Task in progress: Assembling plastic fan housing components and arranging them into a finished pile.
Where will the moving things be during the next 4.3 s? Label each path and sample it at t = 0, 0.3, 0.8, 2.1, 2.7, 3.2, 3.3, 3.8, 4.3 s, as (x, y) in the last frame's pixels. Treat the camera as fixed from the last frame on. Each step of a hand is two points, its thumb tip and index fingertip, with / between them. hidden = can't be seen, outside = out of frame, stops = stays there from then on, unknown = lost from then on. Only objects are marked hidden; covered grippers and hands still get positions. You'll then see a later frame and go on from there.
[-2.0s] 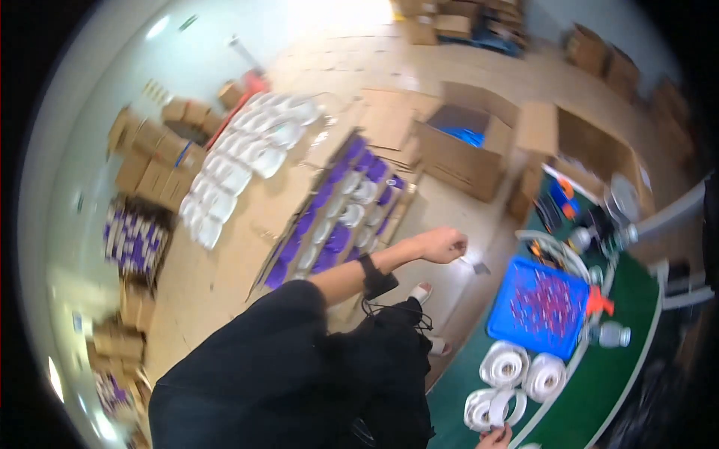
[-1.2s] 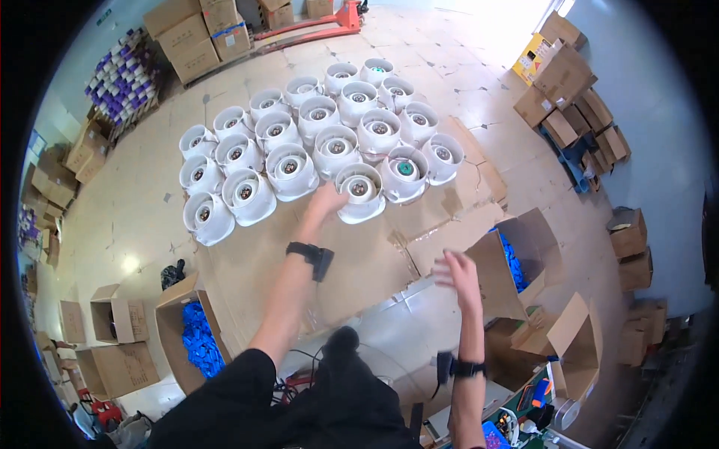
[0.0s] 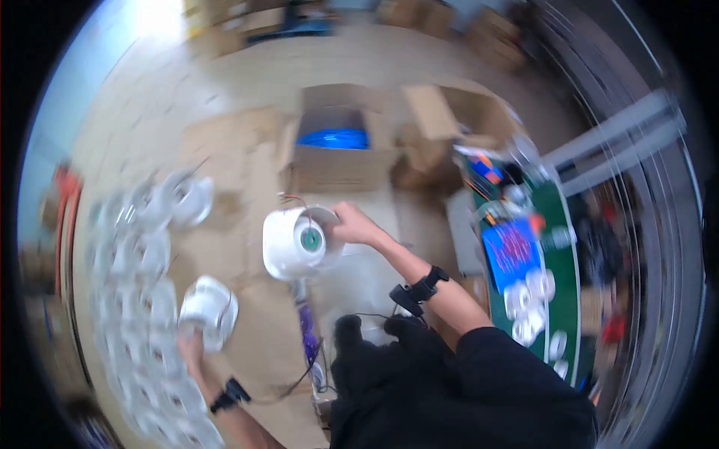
white fan housing: (209, 313) (324, 286) (485, 337) (493, 337) (493, 337) (498, 336) (499, 339) (514, 337) (520, 333)
white fan housing with green center: (299, 241) (477, 291) (513, 370) (542, 324) (550, 315) (562, 310) stops
white plastic ring: (319, 236) (493, 300) (516, 379) (545, 323) (554, 316) (563, 286) stops
left hand: (198, 327)/(196, 319) (283, 287)/(284, 274) (471, 323)/(465, 316) (479, 333)/(471, 318) (478, 335)/(471, 320) (482, 337)/(474, 324) (482, 338)/(474, 324) (496, 335)/(491, 323) (505, 334)/(501, 324)
right hand: (333, 225)/(327, 219) (493, 298)/(491, 291) (512, 385)/(510, 384) (543, 330)/(538, 333) (550, 324)/(545, 324) (561, 294)/(558, 296) (559, 291)/(554, 291) (533, 345)/(528, 341) (541, 352)/(536, 348)

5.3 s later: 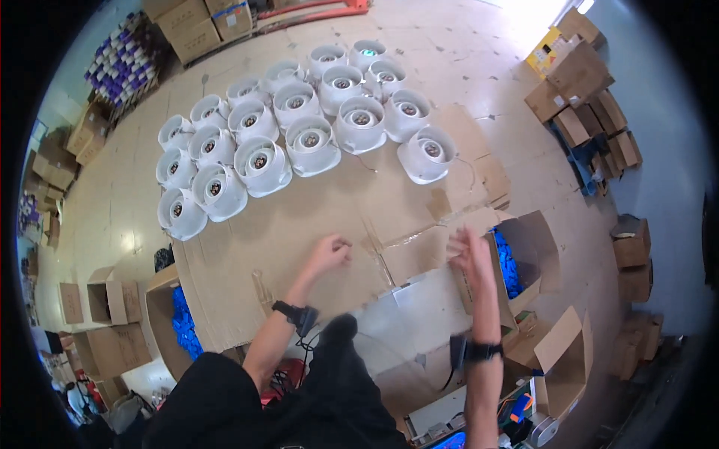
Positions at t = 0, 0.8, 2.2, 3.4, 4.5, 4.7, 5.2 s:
white fan housing: (427, 155) (434, 159) (483, 354) outside outside stops
white fan housing: (181, 213) (181, 213) (184, 232) outside outside outside outside
white plastic ring: (431, 149) (442, 154) (490, 365) outside outside stops
left hand: (346, 247)/(348, 245) (343, 248)/(343, 248) (171, 248)/(171, 242) outside outside outside outside/(262, 448)
right hand: (464, 227)/(456, 231) (454, 167)/(452, 168) (489, 371)/(498, 363) (233, 440)/(232, 437) outside outside (252, 311)/(254, 310)

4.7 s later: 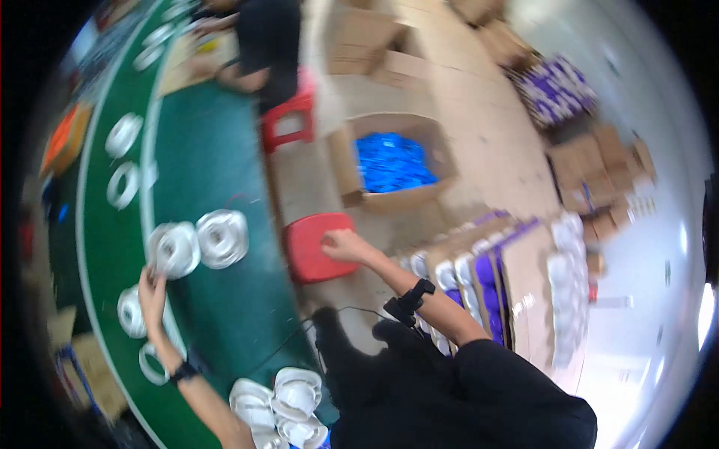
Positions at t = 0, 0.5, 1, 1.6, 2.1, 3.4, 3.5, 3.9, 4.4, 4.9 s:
white fan housing: (562, 276) (562, 276) (562, 276) (552, 278) (530, 278) (179, 187) (177, 197) (176, 207) (179, 203) (170, 194)
white fan housing: (564, 301) (564, 301) (564, 301) (558, 304) (540, 295) (268, 180) (254, 183) (232, 181) stops
white plastic ring: (229, 244) (244, 257) stops
left hand: (167, 271)/(159, 261) (389, 289)/(394, 274) (541, 279)/(536, 270) (553, 266)/(550, 263) (546, 262)/(545, 261) (155, 196)/(154, 194) (155, 202)/(155, 201) (159, 216)/(156, 215) (166, 211)/(154, 210) (186, 198)/(188, 183)
right hand: (328, 249)/(327, 240) (519, 297)/(512, 295) (561, 311)/(545, 316) (550, 315)/(547, 318) (544, 303)/(549, 300) (292, 182)/(296, 184) (278, 178)/(284, 184) (252, 174)/(262, 187) (266, 179)/(284, 188) (487, 281)/(481, 283)

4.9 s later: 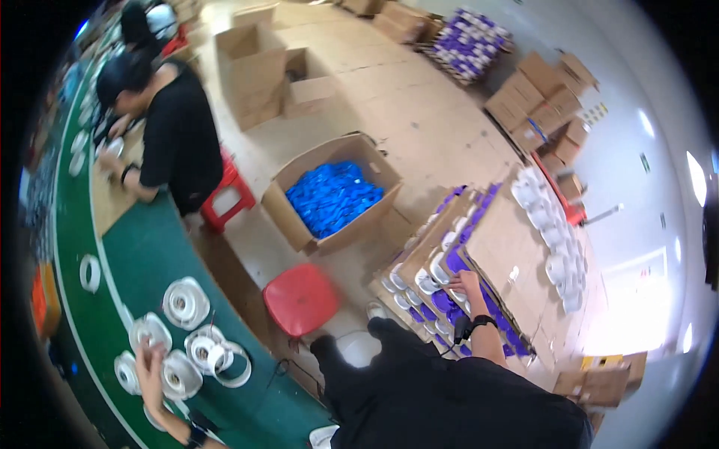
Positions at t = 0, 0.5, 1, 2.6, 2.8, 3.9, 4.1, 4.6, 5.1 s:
white fan housing: (554, 272) (554, 272) (554, 272) (523, 263) (511, 254) (122, 297) (127, 301) (129, 308) (131, 301)
white fan housing: (563, 290) (563, 290) (560, 287) hidden hidden (167, 251) (162, 259) (156, 273) (159, 265)
left hand: (157, 348)/(152, 333) (341, 333)/(338, 319) (490, 280)/(488, 275) (526, 276)/(528, 260) (518, 273)/(514, 246) (126, 290)/(126, 288) (132, 295)/(133, 295) (138, 310)/(136, 303) (230, 326)/(228, 317)
right hand: (457, 275)/(452, 278) (530, 279)/(530, 278) (557, 294)/(560, 290) (557, 267)/(561, 255) (551, 264)/(553, 251) (178, 260)/(180, 249) (174, 267)/(174, 257) (164, 273)/(160, 265) (431, 275)/(433, 275)

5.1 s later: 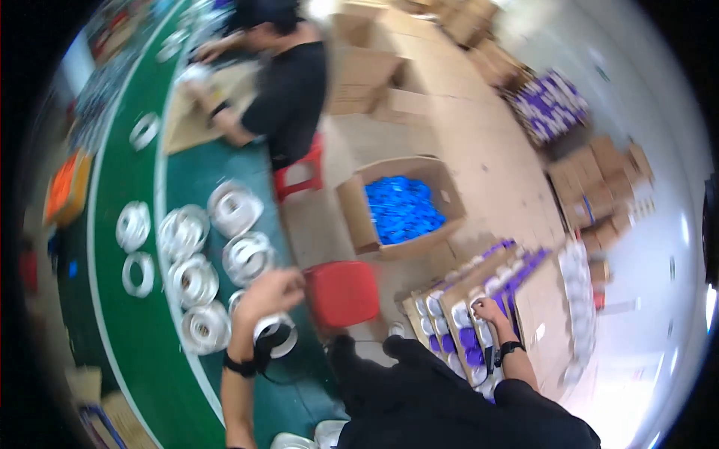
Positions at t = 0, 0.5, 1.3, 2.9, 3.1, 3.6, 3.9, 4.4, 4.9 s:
white fan housing: hidden (570, 264) (570, 264) (522, 369) (418, 430) (232, 441) outside outside (154, 369)
white fan housing: hidden (579, 372) (578, 364) hidden (519, 350) (316, 406) (310, 400) (307, 400) (315, 408)
white plastic ring: hidden (575, 261) (575, 261) (517, 378) outside outside outside outside (144, 375)
white plastic ring: hidden (582, 371) (582, 364) hidden (538, 355) (317, 415) (313, 416) (311, 414) (315, 419)
left hand: (300, 294)/(299, 285) (400, 353)/(402, 347) (556, 272)/(557, 268) (513, 380)/(506, 379) (419, 433)/(404, 442) (238, 442)/(233, 439) outside outside (167, 377)/(167, 377)
right hand: (474, 304)/(475, 305) (514, 383)/(512, 381) (566, 369)/(568, 369) (554, 349)/(558, 336) (516, 354)/(516, 339) (336, 398)/(334, 391) (331, 400)/(331, 396) (330, 405)/(329, 404) (338, 417)/(341, 416)

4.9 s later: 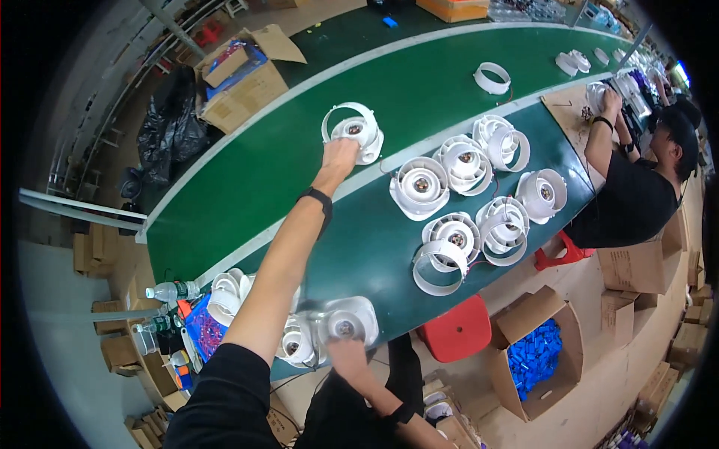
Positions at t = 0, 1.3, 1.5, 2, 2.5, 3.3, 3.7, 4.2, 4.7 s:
white fan housing: (357, 138) (411, 121) (411, 121) (411, 121) (411, 121) (411, 121) hidden hidden hidden
white fan housing: (346, 326) (303, 216) (250, 211) (262, 209) (262, 209) hidden hidden hidden hidden
white plastic ring: (340, 330) (274, 207) (229, 199) (202, 233) (201, 239) hidden hidden hidden hidden
left hand: (353, 154)/(352, 154) (245, 351)/(253, 343) (241, 358)/(249, 351) (246, 356)/(251, 349) (270, 372)/(278, 368) (367, 381)/(362, 377) (436, 436)/(438, 433) outside outside
right hand: (336, 349)/(336, 351) (288, 228)/(293, 217) (244, 209)/(245, 200) (223, 242)/(218, 235) (369, 303)/(377, 313) outside/(444, 446) outside outside outside

